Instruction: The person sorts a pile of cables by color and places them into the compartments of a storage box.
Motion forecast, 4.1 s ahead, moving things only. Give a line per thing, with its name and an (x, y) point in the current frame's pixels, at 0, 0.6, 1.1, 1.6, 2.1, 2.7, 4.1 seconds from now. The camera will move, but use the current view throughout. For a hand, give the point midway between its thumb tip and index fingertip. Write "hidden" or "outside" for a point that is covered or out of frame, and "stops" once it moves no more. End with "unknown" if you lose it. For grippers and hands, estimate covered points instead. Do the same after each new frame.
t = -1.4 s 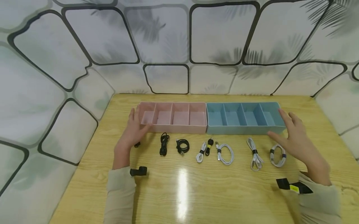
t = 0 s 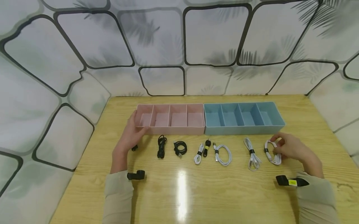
white coiled cable: (273, 152) (262, 139) (243, 132) (210, 124) (180, 119) (153, 114) (141, 120)
right hand: (271, 147) (263, 133) (245, 124) (213, 117) (183, 111) (157, 107) (142, 113)

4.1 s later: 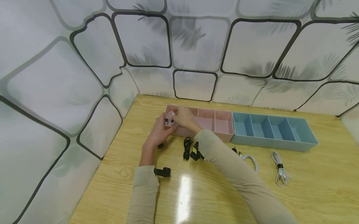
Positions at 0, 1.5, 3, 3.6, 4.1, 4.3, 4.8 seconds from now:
long white bundled cable: (280, 168) (280, 168) (280, 168) (279, 165) (274, 165) (274, 164) (272, 159)
right hand: (172, 113) (207, 111) (267, 139) (279, 159) (270, 162) (270, 159) (267, 153)

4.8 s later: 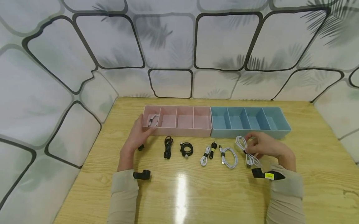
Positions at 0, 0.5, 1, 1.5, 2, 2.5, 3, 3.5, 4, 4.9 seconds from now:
long white bundled cable: (246, 151) (231, 134) (198, 120) (177, 112) (168, 115) stops
right hand: (244, 145) (232, 129) (201, 114) (179, 108) (170, 110) (167, 116) (167, 118) (179, 112) (206, 122) (225, 133)

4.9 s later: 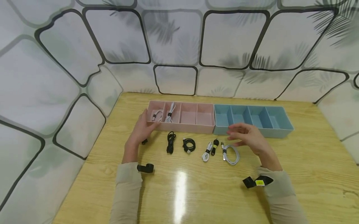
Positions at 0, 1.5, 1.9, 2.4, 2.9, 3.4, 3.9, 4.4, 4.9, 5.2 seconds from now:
white looped cable: (231, 154) (231, 154) (231, 154) (230, 154) (225, 141) (209, 119) (194, 112) (187, 115) stops
right hand: (228, 131) (233, 143) (232, 148) (233, 151) (228, 137) (215, 116) (196, 109) (190, 115) stops

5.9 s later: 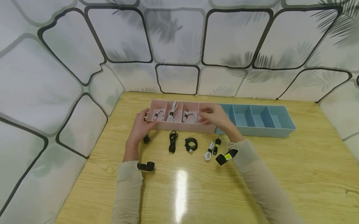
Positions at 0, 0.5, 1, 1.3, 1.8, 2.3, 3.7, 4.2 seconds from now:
small white bundled cable: (209, 151) (209, 151) (209, 151) (209, 152) (208, 150) (207, 144) hidden hidden
right hand: (199, 112) (209, 127) (210, 142) (207, 147) (204, 148) (204, 140) (204, 115) (203, 115)

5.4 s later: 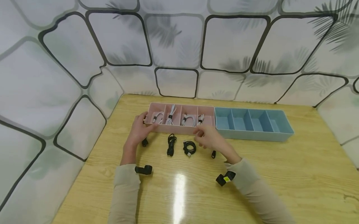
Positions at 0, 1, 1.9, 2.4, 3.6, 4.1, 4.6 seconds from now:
black coiled cable: (190, 147) (190, 148) (226, 117) (224, 121) (222, 125) stops
right hand: (193, 136) (192, 144) (229, 114) (230, 118) (222, 121) (217, 146) (217, 143)

